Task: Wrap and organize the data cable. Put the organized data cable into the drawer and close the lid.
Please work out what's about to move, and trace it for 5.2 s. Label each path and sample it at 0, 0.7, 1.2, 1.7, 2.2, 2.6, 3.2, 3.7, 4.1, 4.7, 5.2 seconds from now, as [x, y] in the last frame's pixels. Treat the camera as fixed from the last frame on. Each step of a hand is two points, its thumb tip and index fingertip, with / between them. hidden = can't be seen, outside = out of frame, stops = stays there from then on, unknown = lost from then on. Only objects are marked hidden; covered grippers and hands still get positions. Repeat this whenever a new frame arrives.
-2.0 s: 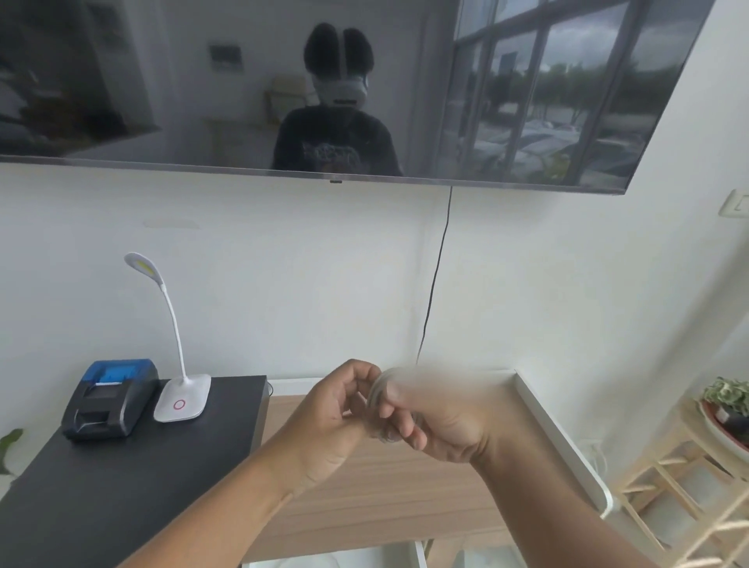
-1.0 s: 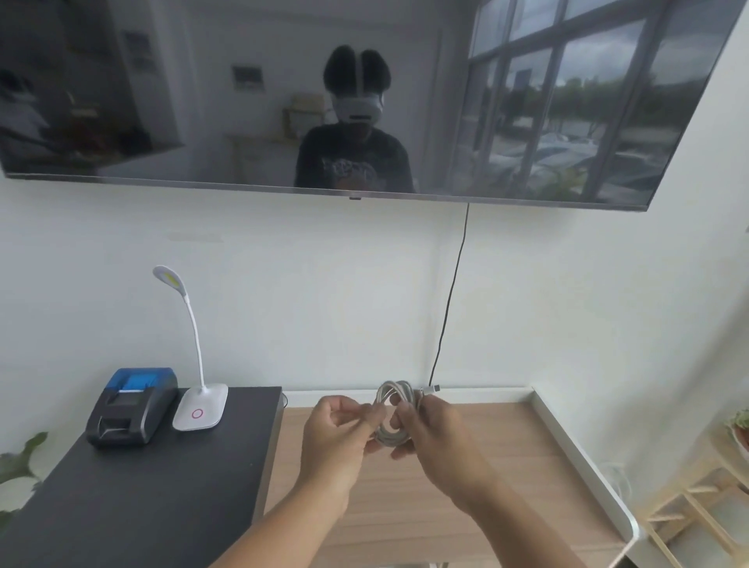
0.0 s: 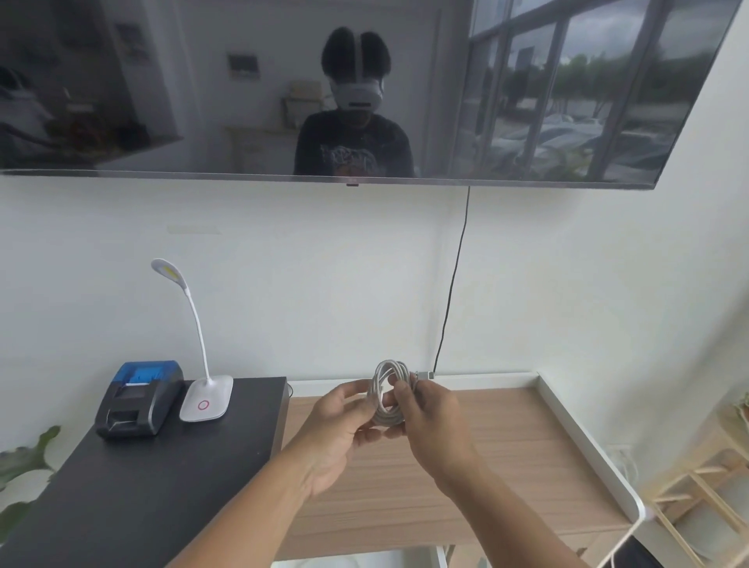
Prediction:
coiled grey data cable: [391, 391] [381, 403] [387, 398] [385, 407] [384, 422] [384, 419] [382, 415] [383, 431] [375, 436] [379, 435] outside
left hand: [384, 396]/[380, 390] [372, 394]/[377, 384] [374, 385]/[375, 370] [367, 397]/[373, 381] [372, 402]/[385, 394] [374, 399]/[385, 390] [372, 397]/[383, 388] [368, 416]/[390, 411] [363, 418]/[377, 404] [367, 419]/[368, 397] [367, 549]/[379, 543]
right hand: [398, 381]/[388, 404] [399, 376]/[388, 409] [412, 368]/[409, 366] [397, 381]/[403, 385] [395, 395]/[398, 427] [383, 403]/[390, 426] [374, 400]/[386, 421] [403, 380]/[399, 385] [381, 394]/[379, 416] [377, 416]/[378, 402] [379, 555]/[376, 560]

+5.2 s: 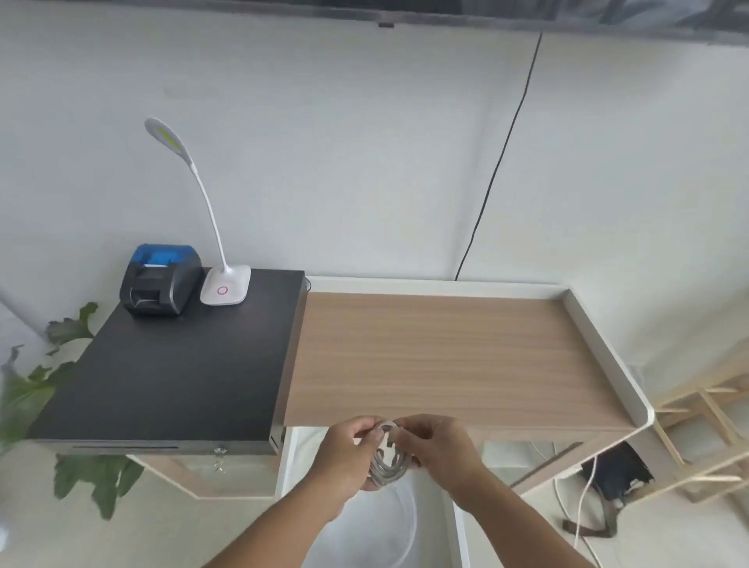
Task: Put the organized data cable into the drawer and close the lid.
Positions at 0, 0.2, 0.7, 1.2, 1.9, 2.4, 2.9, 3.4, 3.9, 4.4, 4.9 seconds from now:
coiled grey data cable: [389, 454] [383, 503] [372, 519] [364, 512] stops
round translucent plastic lid: hidden [335, 456] [335, 456] [335, 456] [335, 456] [330, 458] [368, 504] [369, 512] [364, 512] [363, 509] [364, 505]
left hand: [380, 426]/[393, 423] [375, 477]/[379, 477] [361, 509]/[370, 508] [350, 518]/[357, 518] [321, 520]/[327, 523] [315, 481]/[306, 491] [339, 532]/[330, 519] [345, 532]/[327, 532] [329, 492]/[318, 477] [330, 491]/[321, 482] [331, 488]/[321, 474]
right hand: [392, 432]/[389, 436] [384, 482]/[381, 483] [383, 507]/[380, 512] [377, 511]/[376, 521] [412, 471]/[403, 472] [364, 446]/[371, 455] [403, 523]/[415, 502] [401, 532]/[412, 513] [401, 532]/[411, 512] [400, 520]/[411, 482] [403, 510]/[410, 482]

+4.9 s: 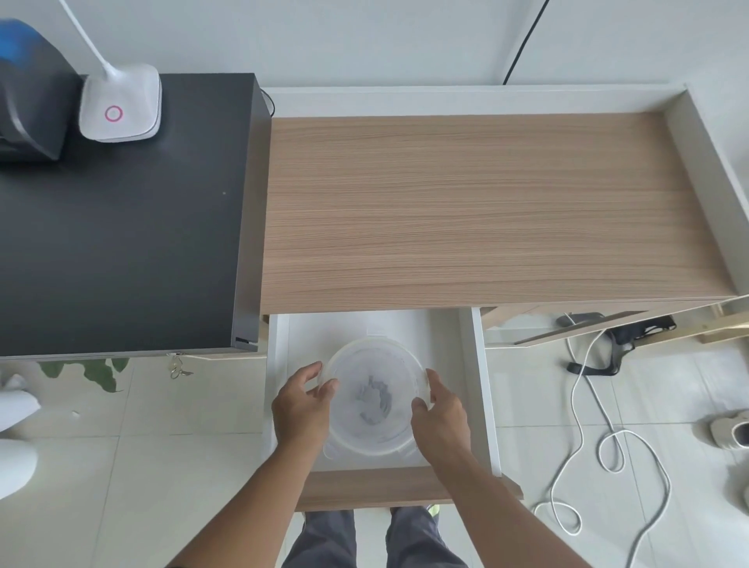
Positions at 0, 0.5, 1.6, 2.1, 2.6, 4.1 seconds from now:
white drawer with wooden front: [377, 405] [377, 405] [377, 405] [377, 405] [377, 405] [376, 320]
left hand: [332, 380]/[320, 363] [341, 406]/[333, 365] [373, 397]/[374, 359] [380, 361]/[383, 334] [259, 473]/[242, 462] [289, 320]/[293, 316]
right hand: [422, 397]/[430, 364] [412, 409]/[430, 365] [415, 457]/[401, 406] [414, 422]/[404, 408] [480, 458]/[517, 434] [475, 314]/[463, 314]

